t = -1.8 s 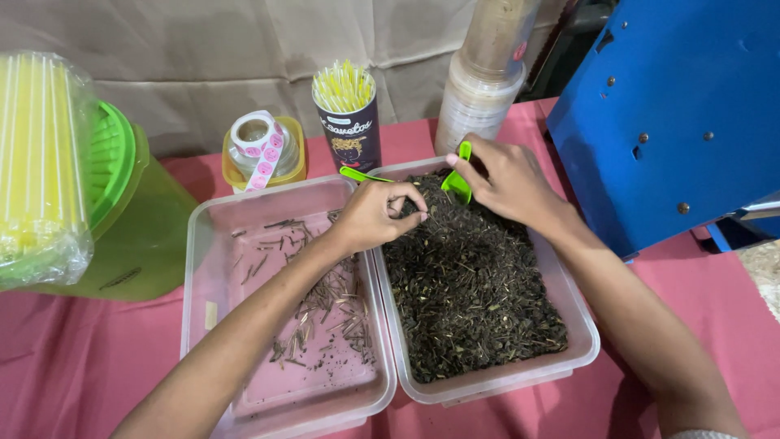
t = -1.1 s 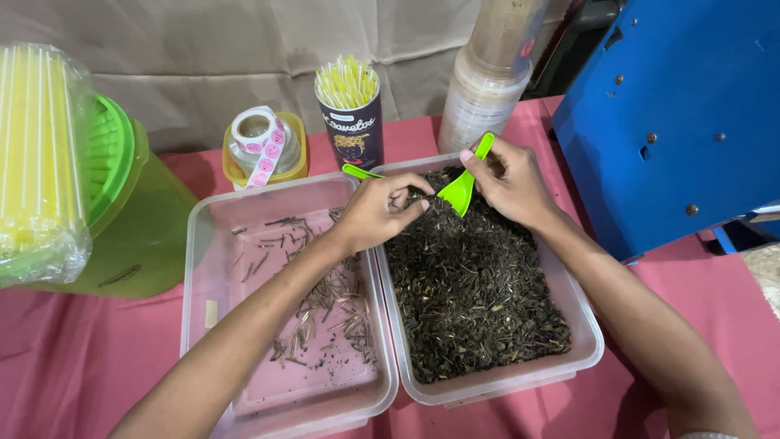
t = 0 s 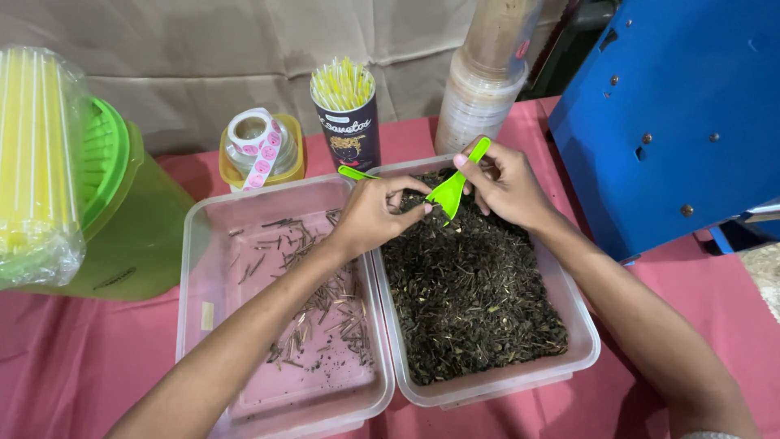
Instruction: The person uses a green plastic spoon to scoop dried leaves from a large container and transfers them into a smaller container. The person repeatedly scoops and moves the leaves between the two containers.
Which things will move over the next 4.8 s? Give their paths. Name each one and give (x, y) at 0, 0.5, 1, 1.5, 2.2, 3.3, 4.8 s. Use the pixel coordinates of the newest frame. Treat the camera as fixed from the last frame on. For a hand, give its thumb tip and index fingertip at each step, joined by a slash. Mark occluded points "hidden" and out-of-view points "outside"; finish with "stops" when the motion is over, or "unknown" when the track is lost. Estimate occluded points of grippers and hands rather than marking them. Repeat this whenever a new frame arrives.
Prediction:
green plastic spoon: (453, 187) (455, 186) (453, 190) (451, 191) (468, 198) (451, 271) (441, 277)
left hand: (424, 212)/(430, 195) (420, 212)/(428, 201) (421, 220)/(442, 203) (422, 219)/(436, 214) (415, 211)/(415, 205) (416, 209)/(414, 213) (414, 204)/(421, 200)
right hand: (459, 161)/(458, 167) (460, 163)/(459, 167) (455, 168)/(454, 172) (454, 169)/(453, 172) (471, 186)/(474, 181) (451, 265)/(450, 268) (444, 274)/(448, 277)

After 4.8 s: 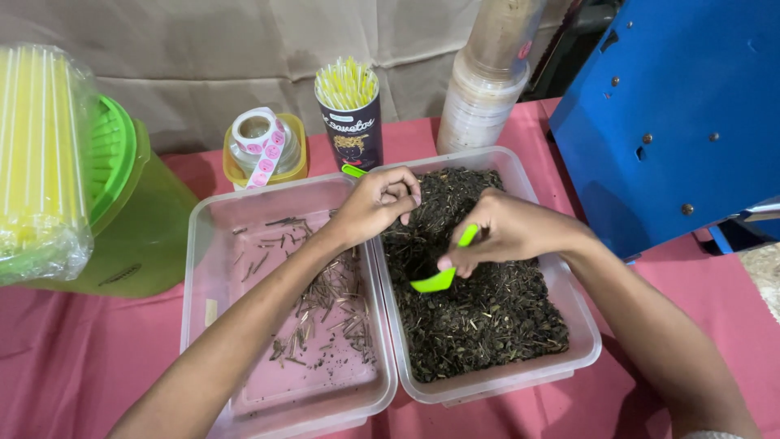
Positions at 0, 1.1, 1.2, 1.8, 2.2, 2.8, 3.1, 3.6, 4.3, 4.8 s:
green plastic spoon: (444, 274) (482, 195) (481, 203) (501, 219) (484, 194) (453, 201) (460, 176) (470, 179) (462, 198) (451, 191)
left hand: (417, 203)/(423, 199) (418, 204)/(428, 197) (419, 202)/(427, 195) (428, 206)/(432, 206) (423, 213)/(430, 206) (426, 221)/(431, 211) (421, 210)/(428, 203) (422, 210)/(429, 203) (429, 216)/(436, 206) (427, 214)/(435, 205)
right hand: (447, 271)/(451, 275) (476, 163)/(486, 188) (472, 175)/(482, 199) (504, 208)/(515, 210) (500, 190)/(495, 187) (452, 182)/(449, 183) (467, 158)/(464, 152) (478, 157)/(471, 143) (464, 158)/(461, 158) (459, 161)/(454, 155)

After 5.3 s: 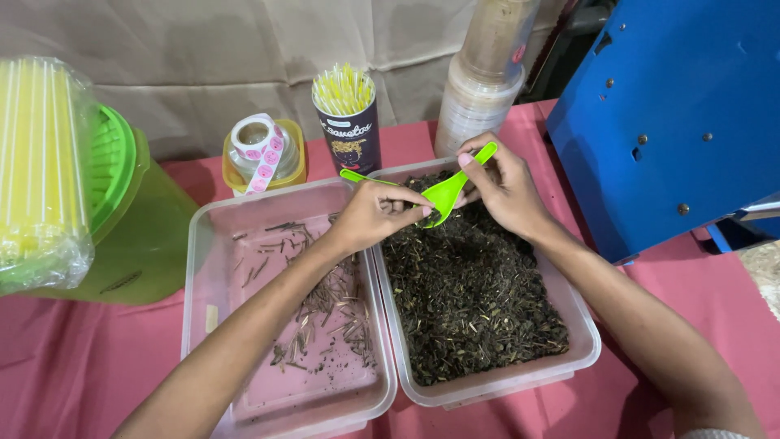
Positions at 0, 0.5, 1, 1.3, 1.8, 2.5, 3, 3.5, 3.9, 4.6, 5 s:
left hand: (431, 213)/(437, 204) (411, 212)/(428, 196) (431, 228)/(433, 204) (426, 224)/(433, 209) (422, 222)/(431, 204) (425, 218)/(435, 206) (423, 222)/(431, 209) (423, 225)/(430, 214) (425, 227)/(430, 214) (416, 210)/(425, 201) (417, 205)/(423, 198)

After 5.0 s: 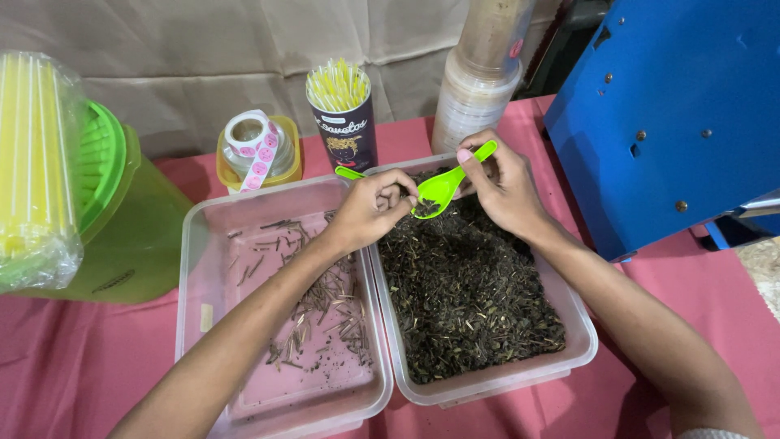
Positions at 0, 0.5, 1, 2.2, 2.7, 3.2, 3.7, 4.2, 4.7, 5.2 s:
green plastic spoon: (446, 185) (448, 184) (452, 178) (453, 178) (453, 177) (453, 177) (463, 167) (466, 178) (454, 170) (456, 161)
left hand: (413, 202)/(420, 195) (416, 204)/(421, 196) (415, 207)/(424, 197) (421, 215)/(420, 201) (418, 216)/(423, 197) (413, 207)/(420, 196) (406, 203)/(404, 197) (410, 202)/(414, 189) stops
right hand: (463, 154)/(458, 152) (465, 152)/(461, 149) (475, 144)/(469, 144) (476, 142)/(470, 144) (478, 141)/(472, 143) (478, 142)/(472, 142) (476, 148)/(476, 139) (478, 146)/(473, 129) (475, 149)/(472, 138) (471, 147)/(469, 139)

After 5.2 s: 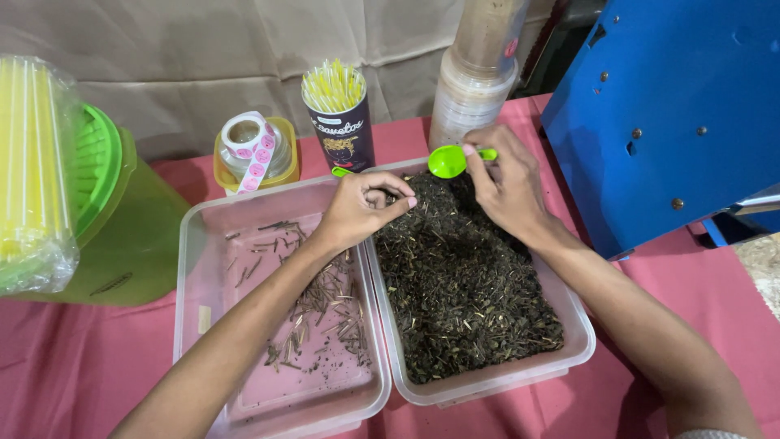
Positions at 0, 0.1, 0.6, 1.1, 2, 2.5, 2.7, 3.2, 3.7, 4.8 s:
green plastic spoon: (453, 160) (450, 159) (464, 197) (458, 212) (450, 200) (453, 195) (454, 194) (455, 193) (445, 205) (447, 208)
left hand: (412, 205)/(414, 193) (412, 204)/(416, 191) (411, 207)/(418, 196) (410, 208)/(419, 197) (415, 216)/(421, 206) (414, 214)/(424, 201) (413, 221)/(426, 201) (419, 216)/(428, 203) (409, 233)/(409, 225) (415, 230)/(417, 225)
right hand: (468, 146)/(466, 138) (461, 159)/(457, 152) (475, 157)/(465, 145) (449, 171)/(437, 157) (462, 159)/(450, 146) (469, 153)/(458, 141) (471, 150)/(460, 140) (472, 150)/(461, 140) (452, 198)/(445, 199) (453, 171)/(443, 164)

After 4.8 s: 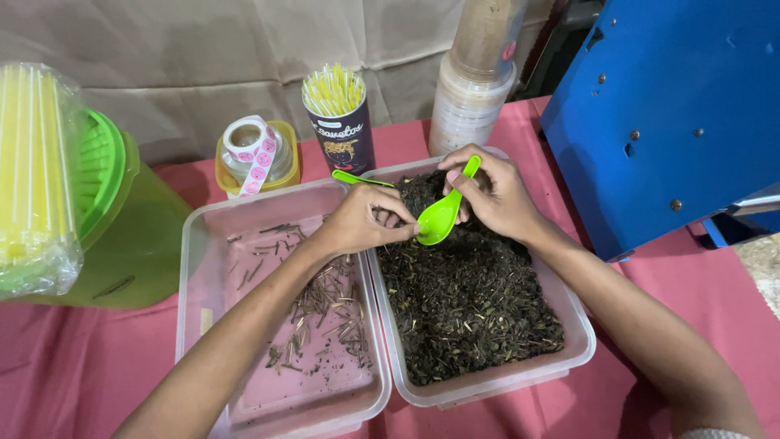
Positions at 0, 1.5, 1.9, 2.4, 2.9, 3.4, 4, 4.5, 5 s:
green plastic spoon: (445, 210) (453, 191) (454, 190) (446, 196) (389, 211) (356, 222) (424, 227) (480, 186) (470, 256)
left hand: (413, 232)/(415, 227) (416, 224)/(425, 206) (418, 213)/(426, 201) (413, 207)/(423, 198) (350, 234)/(363, 226) (322, 237)/(339, 218) (379, 231)/(389, 224) (406, 221)/(412, 214) (401, 209)/(409, 199)
right hand: (450, 173)/(440, 166) (469, 150)/(461, 143) (471, 150)/(463, 143) (461, 156)/(452, 152) (395, 176)/(388, 171) (364, 202)/(351, 190) (414, 200)/(404, 181) (477, 165)/(465, 151) (467, 233)/(445, 219)

